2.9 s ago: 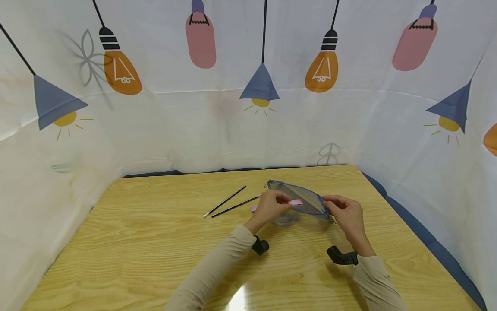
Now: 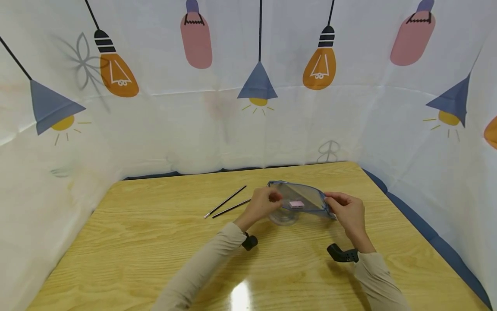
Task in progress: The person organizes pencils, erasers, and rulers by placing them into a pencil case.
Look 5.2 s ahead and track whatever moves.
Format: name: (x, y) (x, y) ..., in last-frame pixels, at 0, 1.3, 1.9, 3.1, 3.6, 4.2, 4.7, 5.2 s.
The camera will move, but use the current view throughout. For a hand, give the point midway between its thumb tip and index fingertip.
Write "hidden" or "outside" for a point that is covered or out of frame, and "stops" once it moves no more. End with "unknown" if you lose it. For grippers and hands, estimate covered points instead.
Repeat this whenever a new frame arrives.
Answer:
left hand: (284, 203) (279, 214) (285, 218) (290, 221) (288, 224) (286, 226) stops

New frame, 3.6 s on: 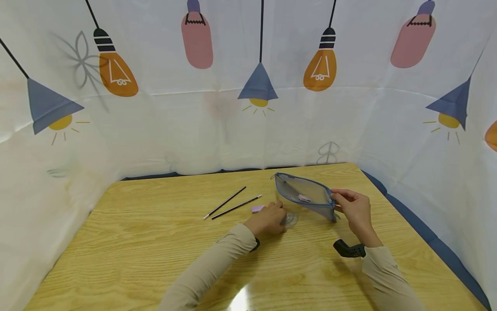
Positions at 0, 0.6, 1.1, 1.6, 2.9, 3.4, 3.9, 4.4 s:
clear plastic protractor: (290, 219) (289, 221) (290, 223) (290, 224) (281, 220) (279, 216) (283, 211) (288, 208)
left hand: (288, 225) (286, 228) (286, 229) (287, 229) (280, 223) (279, 220) (283, 216) (288, 212)

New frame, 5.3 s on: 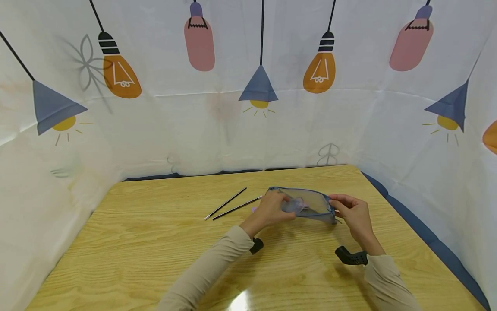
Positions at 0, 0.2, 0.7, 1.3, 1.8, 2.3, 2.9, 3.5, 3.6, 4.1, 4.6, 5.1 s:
left hand: (295, 210) (295, 210) (296, 209) (298, 208) (297, 210) (297, 211) (299, 210) (299, 207) (299, 207) (300, 206) (297, 203) (290, 200)

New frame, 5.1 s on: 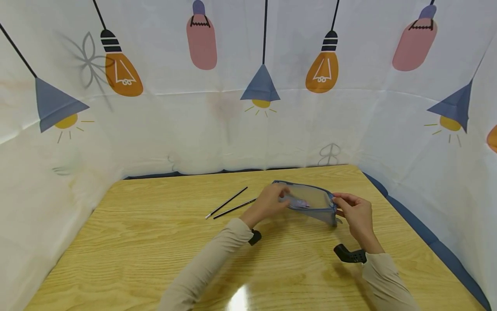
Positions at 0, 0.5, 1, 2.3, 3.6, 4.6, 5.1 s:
left hand: (292, 199) (285, 199) (278, 201) (264, 208) (256, 211) stops

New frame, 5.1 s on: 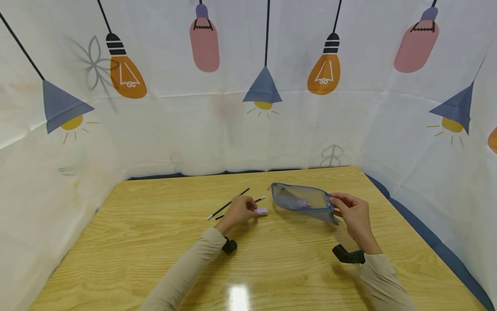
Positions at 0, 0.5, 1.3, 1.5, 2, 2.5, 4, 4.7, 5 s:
lilac eraser: (261, 211) (262, 209) (269, 205) (271, 204) (275, 201) (281, 198) (291, 198) (294, 198) (295, 200)
left hand: (258, 215) (259, 214) (264, 210) (267, 209) (272, 206) (277, 203) (289, 201) (292, 201) (295, 202)

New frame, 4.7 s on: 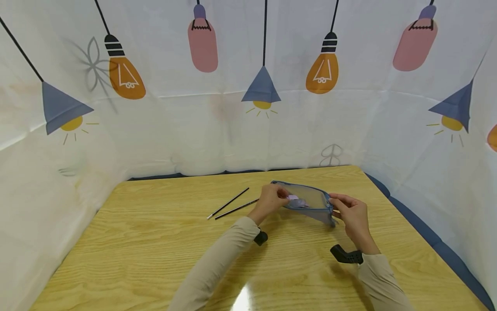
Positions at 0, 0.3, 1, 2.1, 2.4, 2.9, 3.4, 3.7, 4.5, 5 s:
left hand: (291, 201) (294, 202) (298, 202) (299, 201) (297, 199) (292, 201) (282, 201) (274, 201) (255, 202) (246, 206)

